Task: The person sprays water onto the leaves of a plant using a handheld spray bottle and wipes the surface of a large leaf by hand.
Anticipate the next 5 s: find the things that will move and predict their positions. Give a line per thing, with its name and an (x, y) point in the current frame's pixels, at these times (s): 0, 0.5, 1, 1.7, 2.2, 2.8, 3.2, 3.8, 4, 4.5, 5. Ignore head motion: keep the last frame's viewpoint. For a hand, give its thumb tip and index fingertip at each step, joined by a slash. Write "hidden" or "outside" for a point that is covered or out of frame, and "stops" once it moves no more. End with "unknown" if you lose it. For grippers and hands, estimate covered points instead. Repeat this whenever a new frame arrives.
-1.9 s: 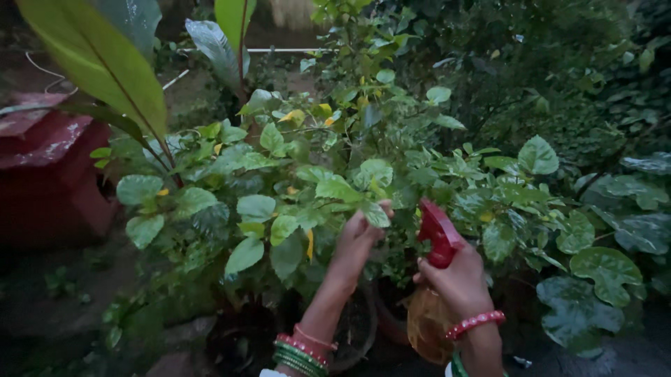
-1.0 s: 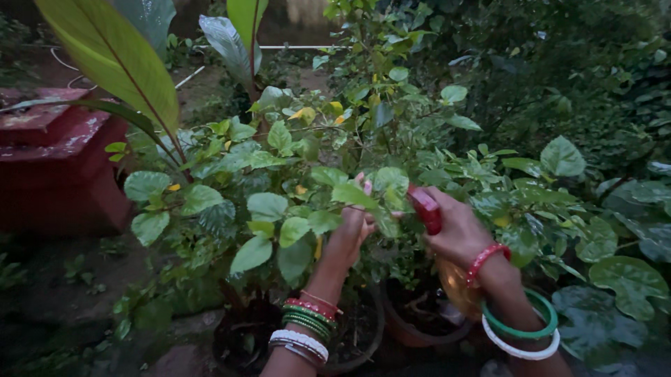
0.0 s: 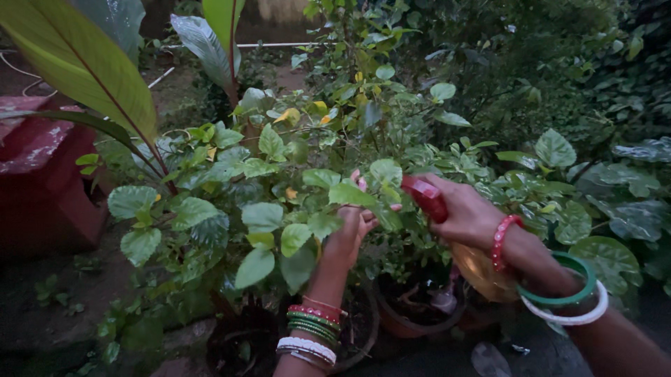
amber spray bottle with red trigger head: (467, 247) (467, 247) (466, 247) (462, 262) (462, 295) (458, 372) (475, 359) (472, 350) (474, 350) (479, 359) (492, 347)
left hand: (361, 184)/(359, 170) (354, 186)/(355, 171) (354, 196)/(357, 176) (358, 197)/(355, 177) (375, 236)/(369, 204) (347, 217)/(366, 203) (353, 214)/(372, 200) (343, 216)/(359, 200) (342, 217)/(358, 200) (342, 218)/(357, 200) (364, 237)/(356, 234)
right hand: (431, 225)/(410, 179) (433, 229)/(407, 179) (432, 227)/(412, 178) (431, 238)/(420, 193) (431, 267)/(437, 243) (421, 326)/(419, 275) (425, 320)/(411, 239) (427, 322)/(401, 229) (425, 317)/(401, 231) (431, 325)/(400, 241) (436, 316)/(415, 227)

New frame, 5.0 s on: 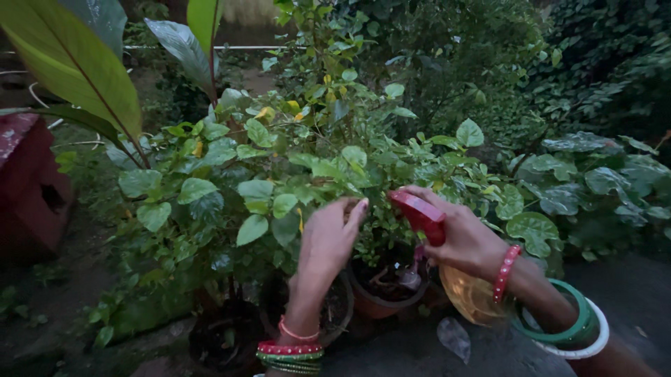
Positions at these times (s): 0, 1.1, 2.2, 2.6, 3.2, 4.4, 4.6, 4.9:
amber spray bottle with red trigger head: (456, 264) (453, 227) (465, 219) (457, 221) (450, 218) (438, 226) stops
left hand: (361, 201)/(352, 203) (353, 147)/(346, 131) (353, 143)/(348, 131) (316, 125)/(320, 118) (335, 145)/(320, 135) (328, 147)/(325, 129) (321, 139)/(327, 130) (319, 138)/(328, 132)
right hand: (418, 251)/(399, 189) (423, 211)/(400, 157) (429, 205)/(406, 146) (422, 208)/(400, 143) (414, 207)/(389, 144) (407, 215)/(374, 150) (404, 212)/(374, 148) (408, 213)/(376, 145)

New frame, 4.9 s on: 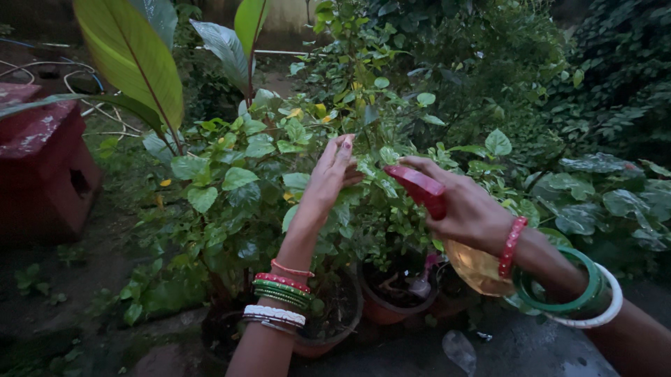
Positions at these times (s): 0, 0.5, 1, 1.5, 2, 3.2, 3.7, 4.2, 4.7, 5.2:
amber spray bottle with red trigger head: (459, 237) (459, 241) (454, 221) (445, 215) (432, 226) (437, 246) (433, 236) (433, 247) (425, 250) (423, 258)
left hand: (344, 144)/(353, 139) (329, 143)/(332, 139) (334, 139)/(326, 136) (327, 134)/(330, 132) (317, 140)/(329, 136) (310, 135)/(326, 130) (308, 135)/(326, 130) (304, 146)/(314, 140) (296, 154)/(306, 147) (294, 147)/(311, 136)
right hand: (428, 223)/(401, 154) (427, 225)/(404, 160) (426, 205)/(397, 140) (414, 201)/(388, 139) (405, 208)/(379, 148) (403, 224)/(373, 163) (401, 220)/(370, 155) (399, 225)/(371, 159) (388, 229)/(361, 164) (393, 238)/(358, 176)

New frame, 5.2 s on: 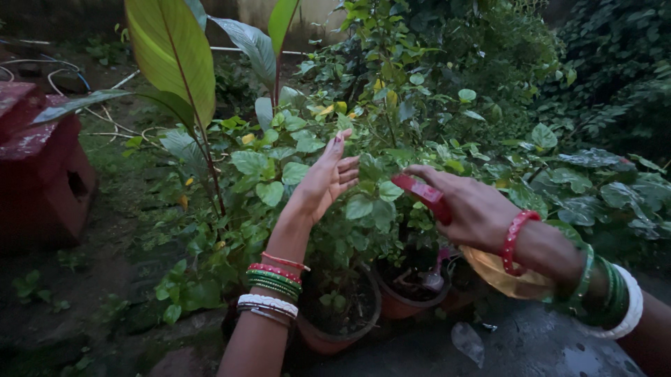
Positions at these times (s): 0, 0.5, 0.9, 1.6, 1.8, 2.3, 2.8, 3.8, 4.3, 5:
amber spray bottle with red trigger head: (476, 241) (476, 244) (474, 239) (459, 255) (445, 276) (438, 317) (437, 317) (414, 309) (419, 306) (426, 312)
left hand: (337, 140)/(346, 130) (338, 139)/(351, 132) (335, 142)/(350, 135) (330, 174)/(342, 167) (321, 193)/(334, 180) (325, 221)/(337, 202) (321, 218)/(337, 198) (300, 217)/(317, 194) (302, 220)/(320, 198) (302, 221)/(320, 199)
right hand: (443, 224)/(405, 165) (434, 231)/(403, 170) (441, 216)/(410, 165) (426, 228)/(436, 169) (414, 249)/(424, 185) (410, 294)/(406, 233) (400, 293)/(403, 236) (384, 290)/(387, 236) (393, 284)/(399, 226) (404, 282)/(415, 230)

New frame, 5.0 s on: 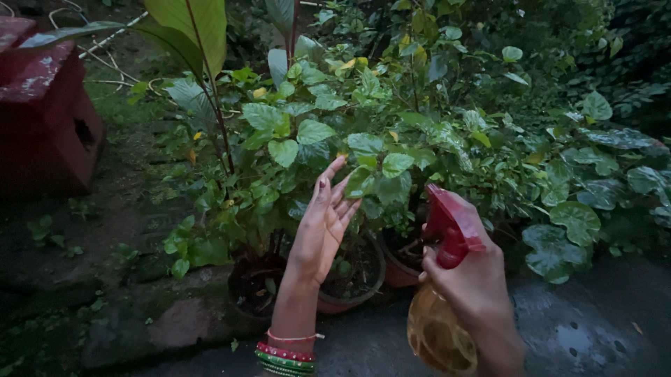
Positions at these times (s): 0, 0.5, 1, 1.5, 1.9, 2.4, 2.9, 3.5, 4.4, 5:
amber spray bottle with red trigger head: (446, 283) (449, 286) (461, 293) (446, 301) (444, 296) (444, 297) (444, 298) (442, 293) (388, 200) (342, 188)
left hand: (322, 180)/(341, 158) (332, 189)/(340, 173) (381, 209)/(396, 194) (379, 212)/(394, 202) (378, 212)/(393, 203) (373, 211)/(388, 204) (371, 212)/(388, 203) (371, 214)/(385, 202) (334, 212)/(357, 204) (281, 187)/(300, 176)
right hand: (424, 251)/(441, 199) (428, 250)/(446, 207) (437, 263)/(453, 215) (424, 269)/(432, 226) (426, 263)/(439, 216) (422, 267)/(434, 218) (425, 267)/(432, 219) (421, 266)/(442, 224) (370, 188)/(389, 115) (322, 182)/(319, 133)

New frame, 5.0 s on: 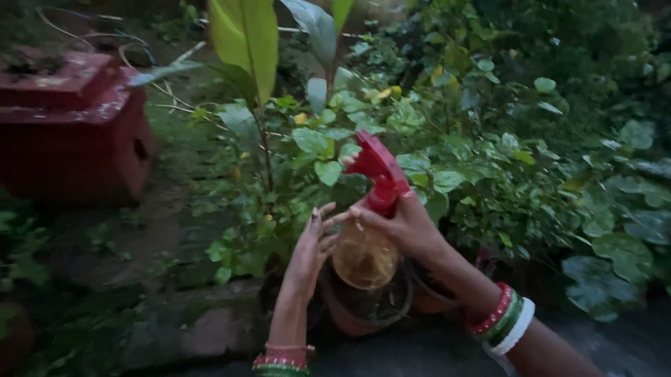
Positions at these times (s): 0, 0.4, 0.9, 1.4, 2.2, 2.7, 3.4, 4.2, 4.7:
amber spray bottle with red trigger head: (373, 218) (383, 227) (377, 252) (366, 274) (385, 288) (387, 296) (386, 299) (383, 294) (380, 286)
left hand: (315, 212)/(333, 202) (306, 175)/(319, 174) (327, 189)/(329, 172) (319, 202)/(322, 176) (320, 222)/(317, 193) (320, 230)/(318, 204) (316, 230)/(314, 203) (315, 230)/(316, 205) (323, 230)/(326, 206)
right hand: (354, 211)/(354, 164) (361, 207)/(359, 174) (343, 232)/(343, 208) (331, 250)/(341, 232) (350, 271)/(355, 255) (354, 280)/(348, 256) (354, 284)/(346, 245) (352, 276)/(352, 254) (350, 263)/(351, 220)

